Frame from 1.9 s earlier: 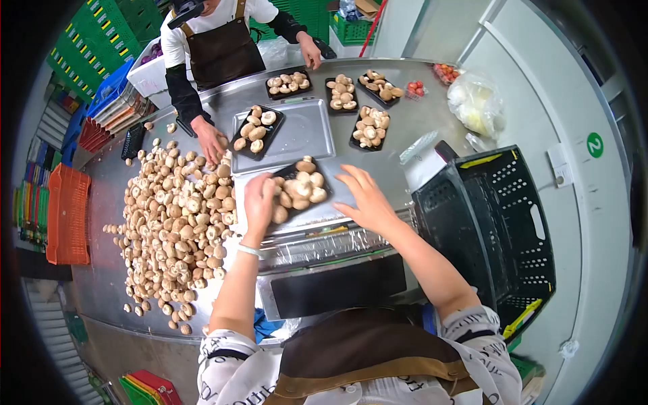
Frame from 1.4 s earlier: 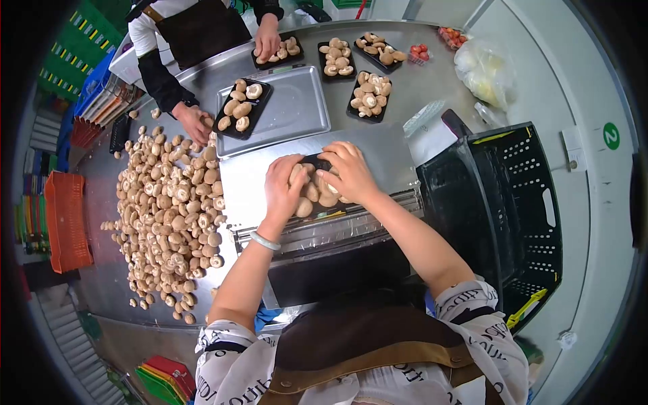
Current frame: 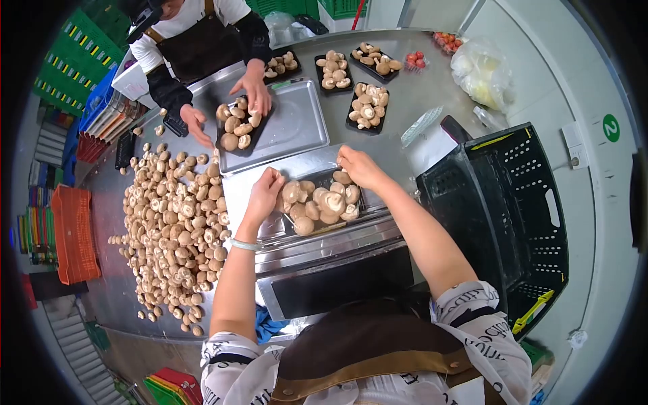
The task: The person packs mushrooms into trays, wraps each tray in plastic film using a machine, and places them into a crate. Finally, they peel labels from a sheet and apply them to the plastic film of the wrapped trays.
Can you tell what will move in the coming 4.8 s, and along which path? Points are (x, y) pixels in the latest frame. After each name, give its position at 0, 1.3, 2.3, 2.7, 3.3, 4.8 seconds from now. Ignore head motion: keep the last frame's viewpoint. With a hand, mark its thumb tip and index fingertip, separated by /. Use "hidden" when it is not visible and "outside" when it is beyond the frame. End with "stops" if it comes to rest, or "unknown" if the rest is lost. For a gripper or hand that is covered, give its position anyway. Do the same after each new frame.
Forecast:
black tray of mushrooms: (320, 200) (346, 290) (385, 328) (402, 371) (543, 206) (485, 171)
black tray of mushrooms: (241, 125) (241, 125) (241, 125) (241, 125) (241, 125) (312, 197)
clear plastic wrapping film: (313, 187) (332, 232) stops
left hand: (280, 176)/(280, 181) (310, 276)/(305, 279) (385, 307)/(391, 293) (402, 392)/(428, 371) (475, 276)/(490, 266) (300, 193)/(297, 179)
right hand: (339, 158)/(343, 159) (374, 265)/(381, 267) (391, 312)/(381, 312) (436, 339)/(431, 333) (561, 211)/(551, 200) (307, 197)/(313, 171)

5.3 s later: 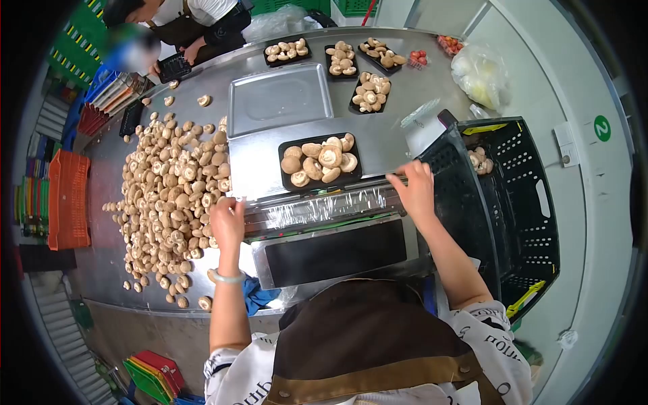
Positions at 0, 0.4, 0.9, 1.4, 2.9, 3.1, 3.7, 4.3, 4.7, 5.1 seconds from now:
black tray of mushrooms: (320, 162) (320, 162) (319, 158) (324, 190) (342, 263) (366, 278) (387, 324) (498, 247) (491, 200) (476, 195)
clear plastic wrapping film: (322, 210) (327, 203) (316, 154) (324, 210) (332, 204) stops
left hand: (244, 202)/(237, 205) (255, 206)/(257, 216) (286, 139)/(282, 143) (291, 172)/(286, 183) (299, 263)/(294, 262) (301, 260)/(295, 259) (392, 300)/(395, 285) (420, 256)/(422, 248) (408, 211)/(408, 208) (406, 204)/(407, 202)
right hand: (389, 177)/(400, 174) (397, 189)/(400, 199) (345, 126)/(349, 127) (351, 165)/(353, 164) (384, 244)/(387, 239) (428, 265)/(432, 261) (381, 314)/(372, 322) (515, 241)/(514, 221) (507, 196)/(502, 206) (482, 197)/(483, 206)

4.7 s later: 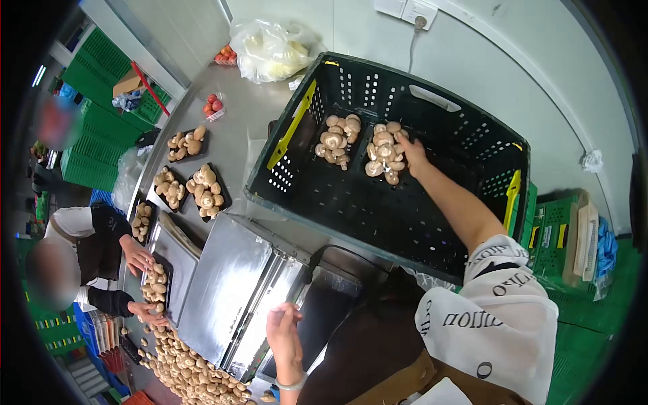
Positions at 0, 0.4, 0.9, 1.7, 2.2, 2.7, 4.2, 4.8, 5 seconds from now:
black tray of mushrooms: (387, 152) (377, 151) (370, 149) stops
black tray of mushrooms: (156, 287) (156, 287) (156, 287) (187, 300) (219, 311) (219, 311) (247, 374) (304, 346) (310, 355)
clear plastic wrapping film: (259, 312) (259, 312) (259, 312) (259, 312) (260, 324) (263, 320) (242, 358) (263, 319) (263, 319)
left hand: (289, 309)/(287, 306) (282, 304)/(283, 300) (147, 321)/(150, 316) (171, 319)/(173, 312) (219, 370)/(221, 371) (236, 357)/(239, 360) (217, 384)/(232, 382) (280, 366)/(276, 367) (273, 372)/(270, 375)
right hand: (397, 132)/(406, 138) (383, 147)/(394, 150) (179, 255)/(173, 242) (186, 286)/(177, 262) (250, 282)/(249, 270) (271, 296)/(277, 287) (233, 347)/(244, 339) (312, 312)/(314, 306) (336, 317)/(336, 312)

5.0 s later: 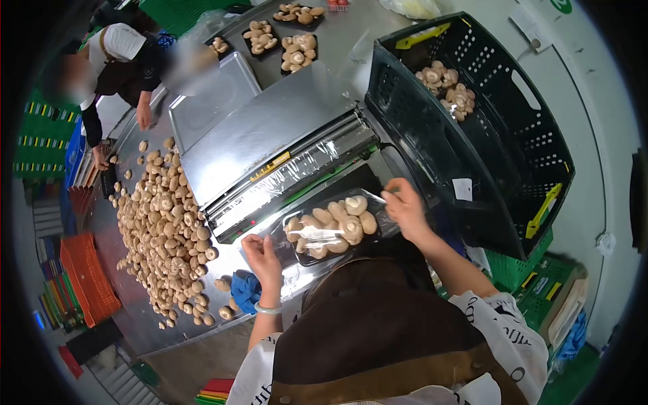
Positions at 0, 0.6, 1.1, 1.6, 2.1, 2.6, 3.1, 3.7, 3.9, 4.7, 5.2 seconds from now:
black tray of mushrooms: (330, 228) (378, 262) (376, 278) (494, 132) (479, 125) stops
black tray of mushrooms: (298, 53) (298, 53) (298, 53) (298, 53) (298, 53) (296, 52) (304, 62) (269, 91) (270, 123) (266, 117) (266, 117)
pile of loose brown mushrooms: (162, 228) (162, 228) (162, 228) (162, 228) (162, 228) (162, 228) (162, 228) (162, 228) (162, 228) (161, 234) (149, 234)
left hand: (267, 237)/(262, 239) (360, 230)/(359, 211) (411, 268)/(419, 249) (373, 159)/(373, 154) (254, 130)/(260, 132) (268, 55)/(274, 65) (283, 56)/(288, 69) (223, 86)/(234, 99) (224, 126)/(233, 132) (177, 288)/(174, 296) (155, 265)/(154, 269)
right hand: (384, 195)/(386, 191) (379, 249)/(369, 250) (411, 304)/(392, 249) (499, 125)/(497, 128) (495, 102)/(503, 102) (287, 26)/(291, 23) (297, 36)/(308, 37) (283, 52)/(292, 66) (287, 90)/(292, 101) (202, 274)/(196, 279) (180, 235)/(171, 238)

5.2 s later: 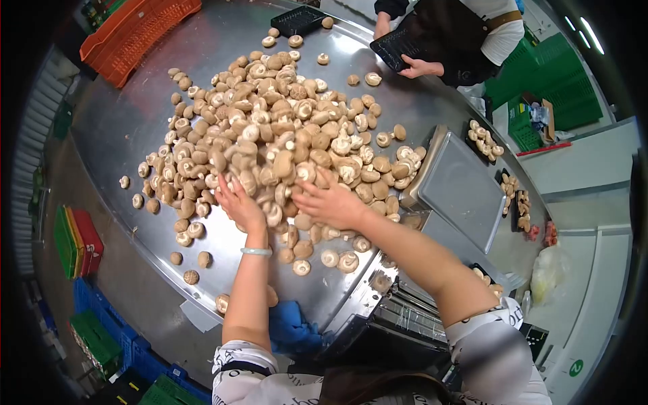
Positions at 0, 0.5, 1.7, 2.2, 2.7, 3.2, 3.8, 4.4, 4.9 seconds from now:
black tray of mushrooms: (486, 282) hidden (472, 295) (468, 292) (468, 292) (468, 292) (468, 292) (454, 307) (469, 352)
clear plastic wrapping film: (442, 328) (442, 328) (442, 328) (441, 328) (444, 331) (444, 331) (507, 338) (448, 313) (466, 357)
pile of loose brown mushrooms: (273, 147) (285, 126) (289, 133) stops
left hand: (234, 182)/(220, 175) (294, 116)/(262, 114) (483, 289)/(481, 268) (418, 311)/(408, 311) (458, 294)/(453, 275) (415, 314)/(403, 313) (515, 315)/(506, 320) (471, 284)/(461, 285) (486, 340)/(465, 344)
right hand: (311, 219)/(295, 202) (335, 167)/(328, 143) (500, 304)/(505, 292) (471, 337)/(469, 337) (491, 315)/(492, 307) (482, 340)/(482, 341) (539, 341)/(532, 344) (490, 299)/(485, 294) (510, 349)/(500, 346)

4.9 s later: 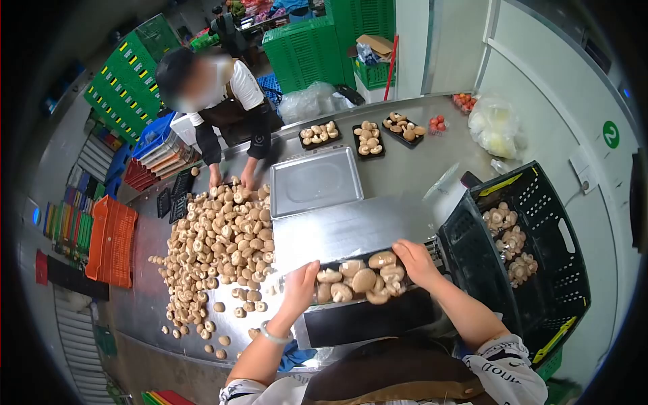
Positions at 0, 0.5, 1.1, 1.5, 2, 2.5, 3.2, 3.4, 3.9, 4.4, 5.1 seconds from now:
black tray of mushrooms: (358, 280) (369, 322) (391, 337) (410, 363) (403, 374) (544, 283) (529, 285) stops
black tray of mushrooms: hidden (295, 176) (295, 176) (295, 176) (295, 176) (295, 176) (295, 176) (295, 176) (300, 175) (334, 206) (352, 239)
left hand: (315, 262)/(317, 277) (333, 312)/(330, 315) (343, 320)/(343, 312) (410, 354)/(415, 331) (425, 380)/(437, 366) (432, 293)/(433, 288) (318, 213)/(322, 214) (268, 184)/(267, 186) (275, 170)/(275, 175) (301, 204)/(303, 207) (311, 287)/(304, 290)
right hand: (395, 246)/(394, 251) (401, 301)/(404, 305) (446, 332)/(448, 331) (411, 354)/(403, 352) (432, 400)/(435, 363) (559, 278)/(558, 278) (555, 252)/(558, 246) (482, 192)/(479, 185) (310, 167)/(319, 159) (355, 197)/(361, 180) (405, 264)/(415, 264)

